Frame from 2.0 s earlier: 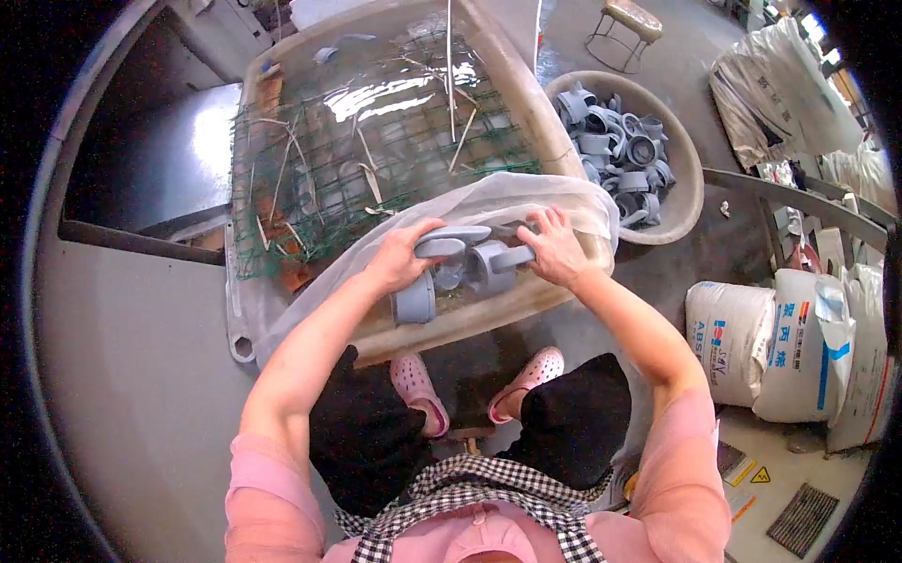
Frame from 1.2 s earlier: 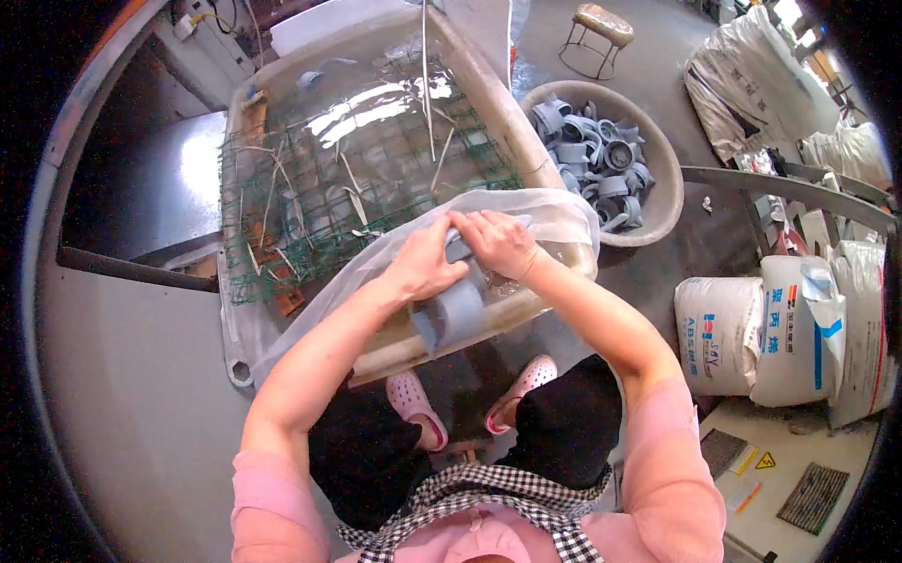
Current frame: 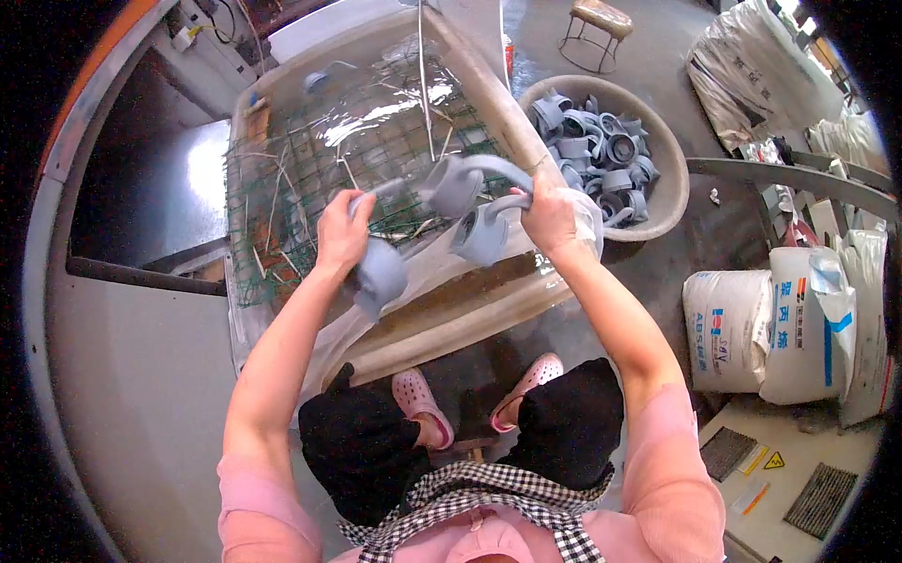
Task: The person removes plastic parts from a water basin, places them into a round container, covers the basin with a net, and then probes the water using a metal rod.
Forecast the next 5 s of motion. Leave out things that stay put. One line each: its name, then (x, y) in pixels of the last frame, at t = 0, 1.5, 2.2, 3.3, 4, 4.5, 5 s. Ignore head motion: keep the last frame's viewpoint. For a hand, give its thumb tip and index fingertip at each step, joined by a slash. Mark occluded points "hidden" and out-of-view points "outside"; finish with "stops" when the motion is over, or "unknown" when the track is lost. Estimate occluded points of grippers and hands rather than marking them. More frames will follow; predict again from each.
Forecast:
gray plastic handled part: hidden hidden hidden (463, 282) (458, 241) (461, 229) (418, 244)
gray plastic handled part: hidden hidden hidden hidden (391, 312) (443, 302) (473, 274)
left hand: (364, 198)/(356, 194) (429, 312)/(415, 297) (443, 302)/(428, 281) (444, 311)/(447, 285) (443, 267)/(429, 280) (438, 236)/(443, 255) (376, 264)/(372, 264)
right hand: (528, 197)/(534, 186) (469, 242)/(473, 232) (490, 287)/(484, 268) (507, 231)/(514, 226) (511, 251)/(521, 255) (428, 277)/(432, 255) (513, 204)/(495, 236)

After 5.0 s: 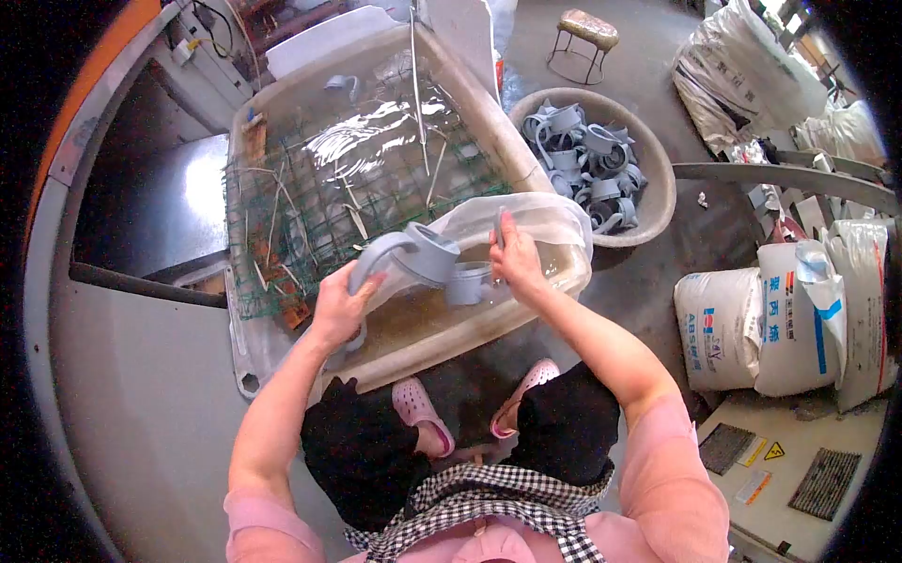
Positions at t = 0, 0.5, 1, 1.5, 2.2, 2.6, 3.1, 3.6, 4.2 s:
gray plastic handled part: (419, 253) (411, 221) (385, 212) (409, 206) (618, 115) (615, 101) (384, 334) (346, 334) (368, 332)
gray plastic handled part: (471, 281) (460, 306) (502, 224) hidden hidden hidden hidden hidden hidden
gray plastic handled part: hidden hidden (424, 311) (424, 311) (424, 311) (424, 311) (336, 339) (321, 358) (315, 357)
left hand: (380, 272)/(375, 273) (380, 256)/(371, 256) (361, 248)/(354, 252) (391, 264)/(380, 259) (419, 225)/(404, 191) (352, 371)/(350, 375) (329, 351)/(325, 347) (317, 356)/(307, 342) (299, 339)/(299, 336)
right hand: (507, 214)/(490, 245) (502, 228)/(482, 233) (590, 178)/(568, 182) (426, 246)/(426, 194) (617, 133)/(634, 121) (609, 115)/(623, 114) (388, 345)/(403, 325) (357, 329)/(373, 322) (362, 331)/(371, 310)

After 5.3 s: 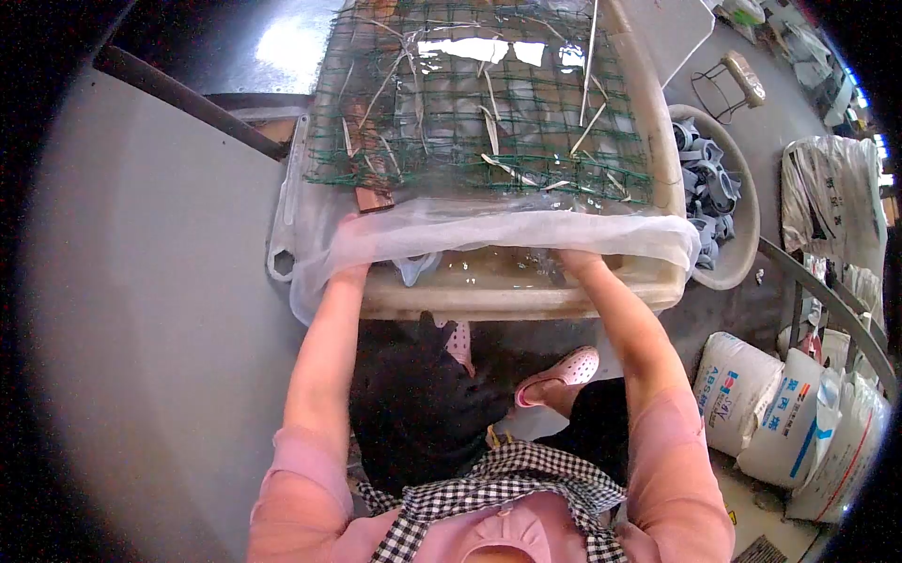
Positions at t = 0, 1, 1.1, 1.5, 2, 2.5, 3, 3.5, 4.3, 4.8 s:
white mesh net: (486, 229) (486, 229) (486, 229) (486, 229) (501, 236) (510, 233) (504, 229) (488, 233) (500, 240) (507, 292)
left hand: (350, 220)/(358, 214) (348, 210)/(362, 206) (367, 223)/(371, 217) (387, 271)/(370, 256) (378, 266)/(367, 258) (389, 275)/(375, 259) (389, 270)/(378, 255) (379, 266)/(368, 254) (372, 268)/(363, 252) (393, 335)/(401, 344)
right hand: (553, 237)/(550, 214) (494, 273)/(485, 250) (491, 265)/(479, 250) (508, 261)/(497, 242) (592, 276)/(610, 247) (599, 238)/(606, 222) (590, 212)/(598, 210) (590, 240)/(600, 225) (582, 260)/(581, 239) (649, 337)/(649, 312)

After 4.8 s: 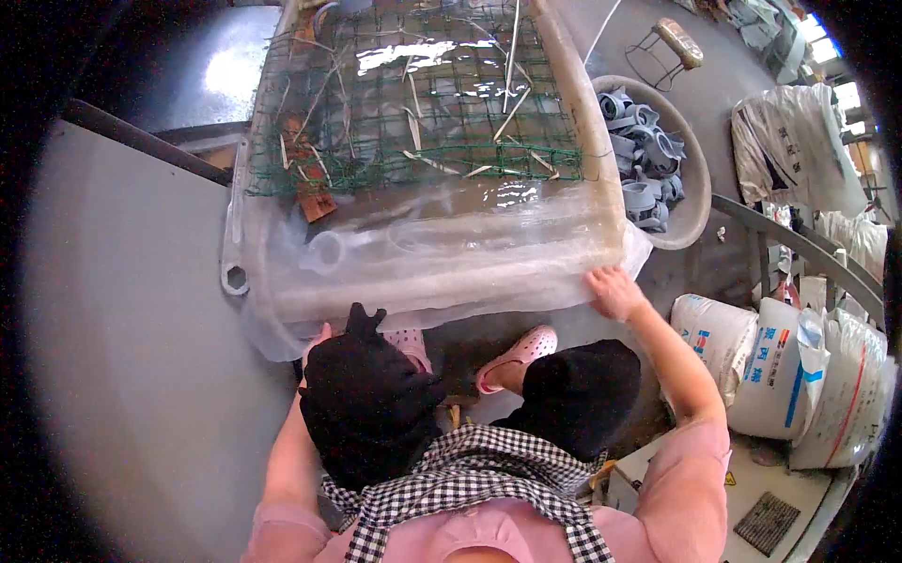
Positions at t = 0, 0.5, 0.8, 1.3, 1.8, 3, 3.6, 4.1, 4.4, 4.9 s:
green wire grid with wooden slat: (416, 110) (416, 110) (409, 115) (399, 115) (406, 122) (418, 175) (423, 170) (413, 170) (411, 164) (409, 161)
left hand: (337, 331)/(346, 340) (319, 244)/(305, 247) (325, 232)/(296, 220) (338, 206)/(289, 213) (311, 264)/(282, 265) (306, 282)/(266, 261) (307, 274)/(261, 248) (313, 280)/(278, 253) (316, 275)/(295, 267) (315, 272)/(283, 270)
right hand: (594, 303)/(589, 277) (543, 208)/(532, 171) (520, 176)/(502, 138) (521, 174)/(511, 131) (534, 190)/(535, 145) (535, 260)/(521, 218) (527, 260)/(526, 219) stops

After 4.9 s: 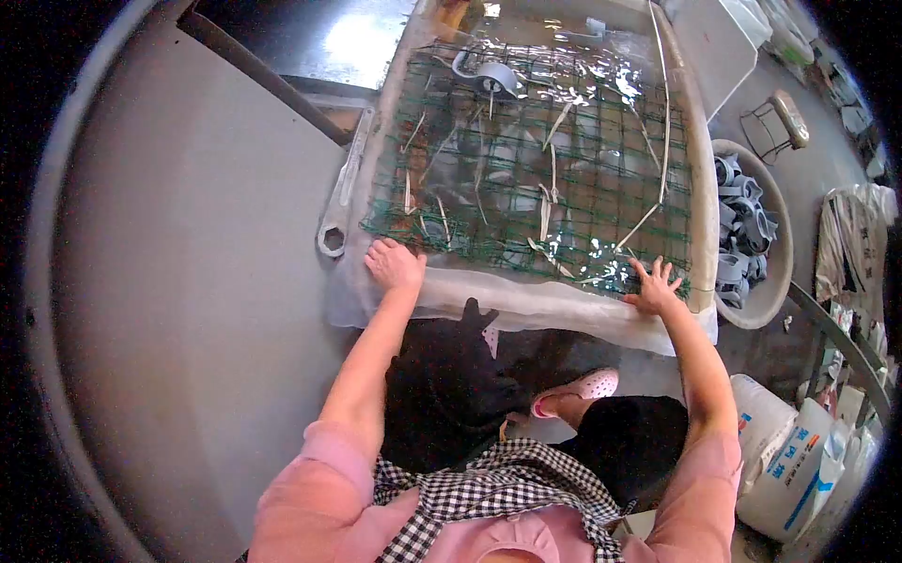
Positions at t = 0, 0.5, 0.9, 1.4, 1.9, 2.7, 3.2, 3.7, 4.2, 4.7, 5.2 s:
green wire grid with wooden slat: (536, 176) (545, 182) (559, 171) (569, 107) stops
gray plastic handled part: (492, 77) (492, 77) (492, 77) (494, 86) (432, 36) outside (814, 92) hidden hidden hidden hidden
left hand: (419, 256)/(387, 245) (417, 257)/(402, 249) (442, 261)/(429, 235) (489, 85)/(501, 68) (437, 45)/(413, 45) outside/(651, 6) (833, 80)/(810, 89) unknown

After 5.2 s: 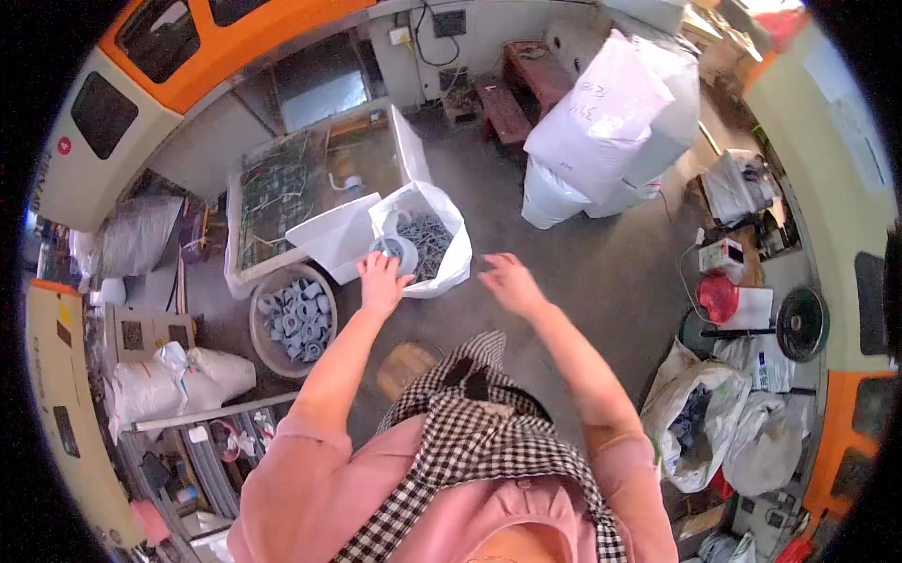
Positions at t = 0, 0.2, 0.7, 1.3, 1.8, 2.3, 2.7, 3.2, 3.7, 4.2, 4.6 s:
gray plastic handled part: (393, 255) (402, 240) (409, 199) (376, 71) (334, 53) (320, 46) (333, 84) (360, 134) (341, 168) (323, 186) hidden
left hand: (412, 279)/(398, 261) (418, 259)/(405, 245) (431, 212)/(413, 200) (395, 84)/(389, 68) (346, 60)/(320, 67) (332, 44)/(315, 57) (346, 82)/(324, 89) (363, 137)/(348, 143) (361, 174)/(351, 177) (354, 183)/(346, 196) (362, 172)/(360, 179)
right hand: (483, 278)/(486, 260) (552, 270)/(552, 261) (546, 163)/(542, 159) (401, 75)/(389, 70) (351, 47)/(329, 48) (326, 35)/(316, 47) (333, 75)/(344, 86) (356, 128)/(362, 132) (342, 161)/(343, 163) (321, 183)/(319, 184) (348, 173)/(352, 177)

